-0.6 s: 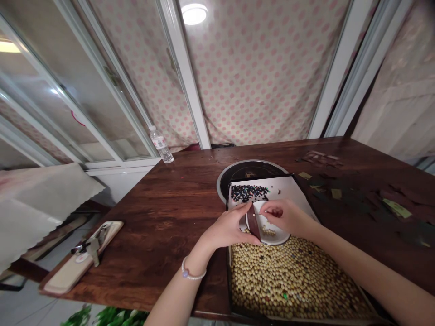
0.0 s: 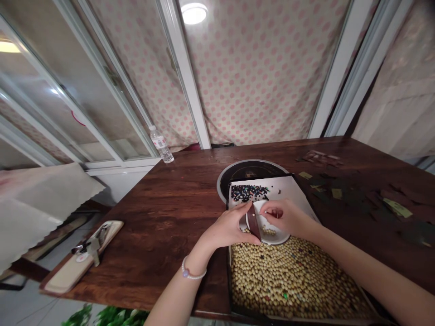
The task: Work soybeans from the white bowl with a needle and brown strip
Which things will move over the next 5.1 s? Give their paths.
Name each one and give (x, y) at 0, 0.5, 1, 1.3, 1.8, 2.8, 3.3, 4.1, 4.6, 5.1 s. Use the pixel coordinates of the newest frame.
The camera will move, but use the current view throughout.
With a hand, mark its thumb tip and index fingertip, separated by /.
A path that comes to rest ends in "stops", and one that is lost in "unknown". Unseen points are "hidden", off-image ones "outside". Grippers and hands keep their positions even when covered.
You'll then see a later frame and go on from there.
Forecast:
thin metal needle: (260, 214) (260, 214) (261, 221) (261, 224) (261, 225) (261, 215) stops
soybean: (254, 215) (254, 213) (255, 223) (257, 227) (255, 226) (254, 215) stops

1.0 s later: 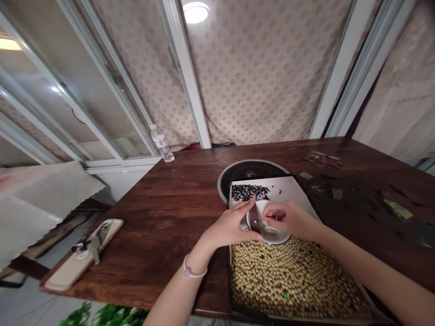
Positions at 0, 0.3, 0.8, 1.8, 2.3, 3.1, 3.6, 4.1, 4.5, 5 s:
thin metal needle: (262, 220) (262, 224) (261, 225) (261, 215) (263, 216) (263, 215) (264, 216) (263, 213) (265, 208) (266, 211)
soybean: (256, 223) (257, 227) (255, 226) (255, 215) (258, 216) (257, 215) (257, 217) (257, 214) (261, 207) (262, 211)
left hand: (265, 244)/(258, 202) (264, 246)/(259, 202) (264, 246)/(258, 202) (264, 246)/(258, 202) (264, 246)/(258, 202) (264, 246)/(258, 202) (264, 246)/(258, 202) (264, 246)/(259, 202) (266, 241)/(261, 205) (262, 215)/(264, 215)
right hand: (266, 218)/(264, 222) (266, 222)/(264, 225) (266, 223)/(264, 226) (268, 218)/(266, 223) (270, 219)/(267, 223) (269, 219)/(268, 223) (269, 219)/(267, 223) (268, 216)/(267, 220) (270, 210)/(269, 213) (271, 213)/(268, 217)

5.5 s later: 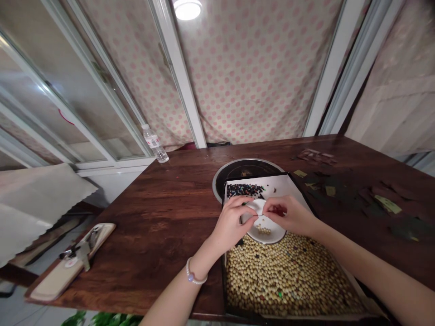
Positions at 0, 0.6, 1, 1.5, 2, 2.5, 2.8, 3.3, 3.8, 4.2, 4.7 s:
thin metal needle: (262, 214) (265, 206) (265, 201) (265, 202) (272, 200) (270, 218) (269, 219) stops
soybean: hidden hidden hidden (273, 282) (257, 210) (266, 221) stops
left hand: (257, 218)/(260, 219) (262, 227)/(262, 223) (273, 285)/(275, 280) (265, 280)/(271, 290) (258, 215)/(257, 213) (266, 224)/(262, 220) (266, 223)/(262, 221) (265, 220)/(262, 221) (263, 220)/(262, 220) (262, 219)/(263, 220) (266, 223)/(265, 222)
right hand: (267, 213)/(266, 220) (272, 205)/(270, 209) (271, 201)/(270, 204) (271, 204)/(268, 206) (273, 203)/(275, 205) (273, 220)/(279, 225) (272, 221)/(277, 224) (271, 221)/(278, 223) (268, 221)/(276, 221) stops

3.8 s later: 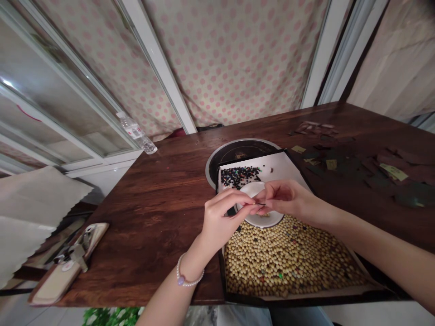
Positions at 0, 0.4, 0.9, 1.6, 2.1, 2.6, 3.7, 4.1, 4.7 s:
thin metal needle: (261, 205) (260, 205) (261, 206) (258, 202) (256, 194) (258, 196) stops
soybean: (256, 205) (257, 205) (258, 207) (256, 203) (252, 196) stops
left hand: (256, 207)/(256, 207) (255, 206)/(256, 207) (260, 210)/(259, 209) (259, 207)/(254, 205) (253, 201)/(253, 198) (254, 202)/(254, 201) (253, 203)/(256, 203) (254, 204)/(257, 204) (255, 203)/(258, 201)
right hand: (262, 208)/(272, 207) (264, 207)/(271, 208) (262, 206)/(268, 207) (262, 206)/(265, 207) (266, 198)/(262, 199) (265, 200)/(273, 199) (267, 199)/(275, 200) (271, 198)/(275, 206) (264, 197)/(274, 198)

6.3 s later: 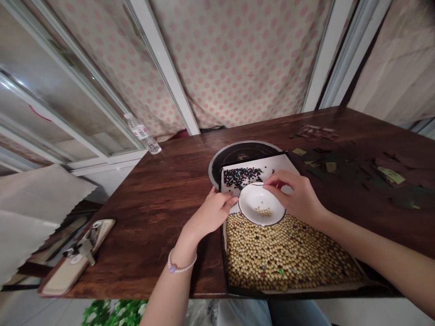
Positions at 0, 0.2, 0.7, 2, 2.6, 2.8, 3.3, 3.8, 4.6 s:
brown sandpaper strip: (232, 199) (231, 188) (242, 199) (245, 208) (245, 209) (245, 206) stops
thin metal needle: (260, 186) (259, 186) (257, 189) (251, 211) (254, 205) stops
soybean: (255, 186) (254, 185) (251, 189) (245, 213) (246, 204) (246, 203) (248, 205) stops
right hand: (267, 187)/(266, 188) (266, 187)/(266, 189) (265, 190)/(264, 193) (257, 211)/(257, 216) (263, 206)/(262, 211) (264, 205)/(261, 209) (264, 205)/(262, 211) (265, 206)/(261, 211) (263, 204)/(259, 209)

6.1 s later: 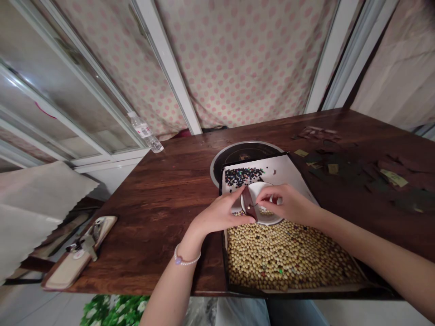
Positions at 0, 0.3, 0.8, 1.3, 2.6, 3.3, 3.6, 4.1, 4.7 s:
thin metal needle: (255, 205) (256, 203) (256, 208) (255, 202) (256, 214) (253, 199) (256, 207) (254, 205) (254, 203)

